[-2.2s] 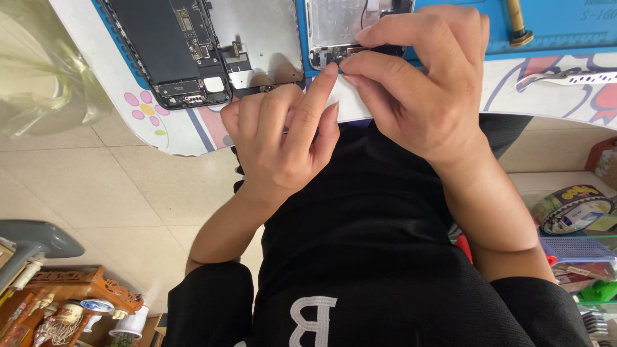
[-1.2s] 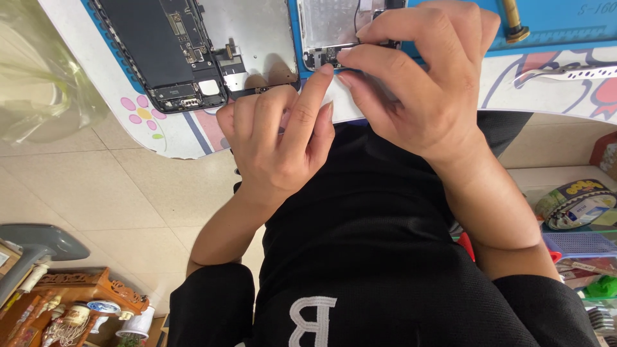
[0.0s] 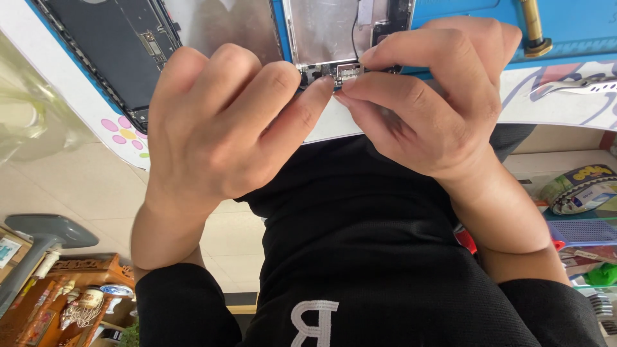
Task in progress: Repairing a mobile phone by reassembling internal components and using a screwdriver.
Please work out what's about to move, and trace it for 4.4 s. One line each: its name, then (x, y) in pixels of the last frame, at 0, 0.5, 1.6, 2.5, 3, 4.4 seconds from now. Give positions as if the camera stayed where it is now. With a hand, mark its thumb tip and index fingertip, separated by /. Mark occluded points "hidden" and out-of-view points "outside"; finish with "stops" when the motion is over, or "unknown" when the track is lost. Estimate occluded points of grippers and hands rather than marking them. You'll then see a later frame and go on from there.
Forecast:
brass precision screwdriver: (531, 17) (531, 17) (531, 17) (531, 17) (531, 17) outside
left hand: (300, 84)/(319, 76) (298, 93)/(321, 74) (303, 95)/(315, 87) (297, 95)/(319, 79) (326, 133)/(301, 107) (381, 157)/(387, 153)
right hand: (363, 90)/(360, 89) (364, 95)/(358, 87) (366, 98)/(357, 94) (369, 97)/(355, 96) (345, 108)/(355, 92) outside

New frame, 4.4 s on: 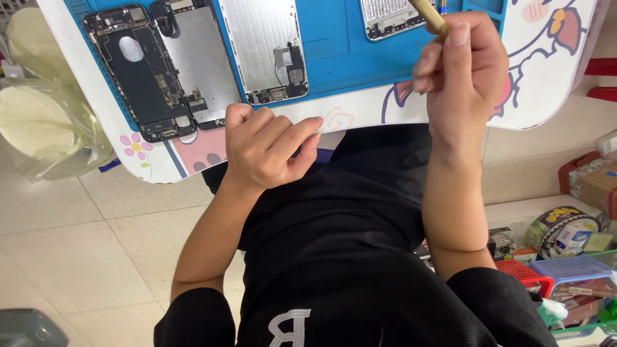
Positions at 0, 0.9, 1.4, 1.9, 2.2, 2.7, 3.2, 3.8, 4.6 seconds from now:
brass precision screwdriver: (427, 12) (420, 49) (436, 71) (409, 46) (405, 47) (403, 85) (393, 88) (413, 61) (395, 74)
tiny screw: hidden hidden hidden hidden hidden hidden hidden (337, 61) (326, 106)
left hand: (314, 128)/(315, 122) (335, 123)/(334, 118) (346, 148)/(329, 138) (345, 144)/(326, 137) (346, 146)/(328, 135) (335, 113)/(320, 99) (334, 111)/(328, 101) (331, 112)/(314, 104) (329, 124)/(305, 119)
right hand: (462, 29)/(438, 37) (423, 51)/(450, 57) (486, 67)/(438, 67) (430, 44)/(398, 42) (423, 42)/(393, 40) (428, 89)/(390, 87) (410, 91)/(377, 88) (454, 70)/(409, 47) (404, 71)/(389, 65)

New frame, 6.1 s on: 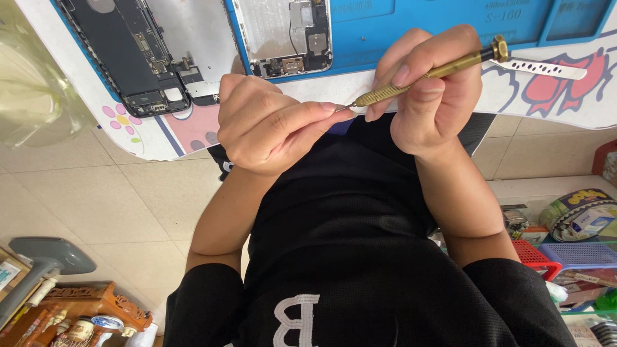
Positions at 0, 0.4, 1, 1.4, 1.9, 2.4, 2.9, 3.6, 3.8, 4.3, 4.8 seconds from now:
right hand: (430, 92)/(410, 64) (436, 90)/(415, 66) (436, 91)/(411, 64) (432, 93)/(409, 66) (440, 91)/(417, 62) (435, 93)/(411, 66) (435, 95)/(410, 64) (443, 89)/(418, 59) (441, 92)/(418, 59) (434, 90)/(417, 60) (434, 92)/(417, 62)

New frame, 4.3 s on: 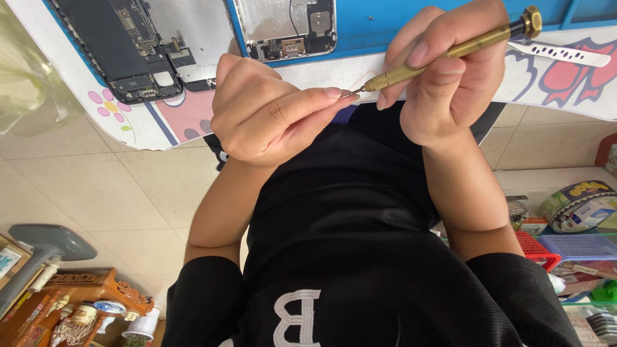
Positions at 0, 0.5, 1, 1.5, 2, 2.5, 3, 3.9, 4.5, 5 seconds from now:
brass precision screwdriver: (443, 56) (442, 56) (445, 55) (435, 56) (387, 84) (367, 87) (365, 87) (374, 91) (384, 79) (381, 75)
tiny screw: (340, 97) (340, 97) (340, 97) (331, 84) (305, 80) (298, 60) (297, 58) (304, 66) (296, 90) (297, 88)
left hand: (353, 99)/(332, 92) (353, 99)/(332, 93) (355, 98)/(329, 87) (296, 110)/(284, 83) (297, 85)/(285, 62) (292, 81)/(285, 52) (293, 78)/(285, 53) (295, 77)/(284, 51) (312, 84)/(284, 72) (298, 76)/(285, 74)
right hand: (450, 75)/(430, 43) (450, 78)/(430, 45) (454, 73)/(433, 40) (407, 67)/(435, 39) (358, 93)/(369, 69) (332, 96)/(355, 65) (329, 98)/(353, 65) (338, 102)/(361, 69) (362, 103)/(368, 66) (358, 95)/(367, 59)

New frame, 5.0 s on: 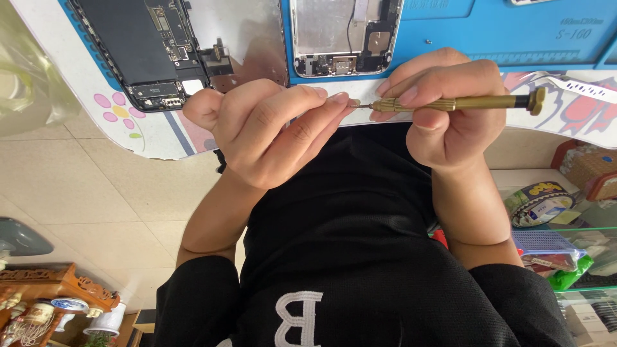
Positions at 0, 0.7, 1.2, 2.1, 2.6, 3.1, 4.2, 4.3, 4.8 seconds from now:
brass precision screwdriver: (446, 103) (448, 103) (449, 104) (462, 87) (440, 92) (437, 96) (404, 101) (378, 96) hidden
tiny screw: (349, 106) (350, 108) (349, 108) (358, 83) (354, 74) (355, 73) hidden hidden hidden
left hand: (347, 92)/(340, 91) (355, 95)/(340, 91) (351, 100)/(342, 94) (358, 101)/(333, 82) (350, 91)/(340, 65) (350, 91)/(341, 65) (350, 86)/(333, 66) (342, 90)/(334, 66) (352, 89)/(332, 69)
right hand: (427, 124)/(424, 82) (427, 124)/(424, 85) (425, 126)/(420, 86) (436, 103)/(441, 65) (412, 104)/(416, 68) (403, 105)/(410, 72) (374, 98)/(414, 89) (355, 110)/(409, 111) (366, 132)/(418, 130)

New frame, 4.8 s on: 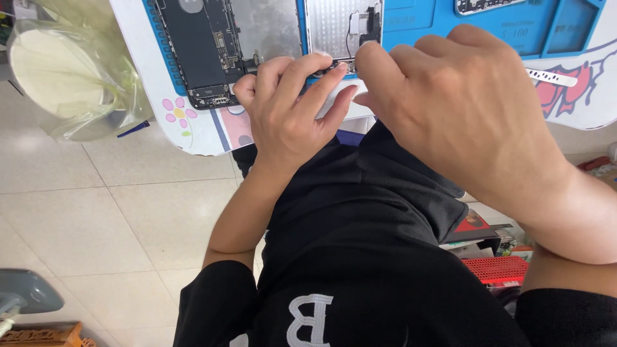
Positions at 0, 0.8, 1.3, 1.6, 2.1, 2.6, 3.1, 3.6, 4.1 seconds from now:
brass precision screwdriver: hidden hidden (475, 67) (487, 46) (462, 46) (465, 44) (456, 45) stops
tiny screw: (406, 45) (406, 45) (406, 45) (406, 45) (406, 45) (397, 48) (395, 47) stops
left hand: (355, 84)/(341, 68) (346, 87)/(340, 70) (355, 85)/(340, 66) (354, 86)/(341, 62) (372, 80)/(363, 59) (373, 76)/(363, 58) (396, 53)/(397, 42) (392, 52)/(388, 42) (398, 52)/(386, 38)
right hand: (367, 97)/(399, 81) (386, 86)/(398, 100) (443, 63)/(476, 52) (468, 44)/(475, 38) (439, 38)/(450, 40) (448, 40)/(458, 32) (429, 38)/(447, 33) (427, 40)/(444, 38) (437, 35)/(452, 33)

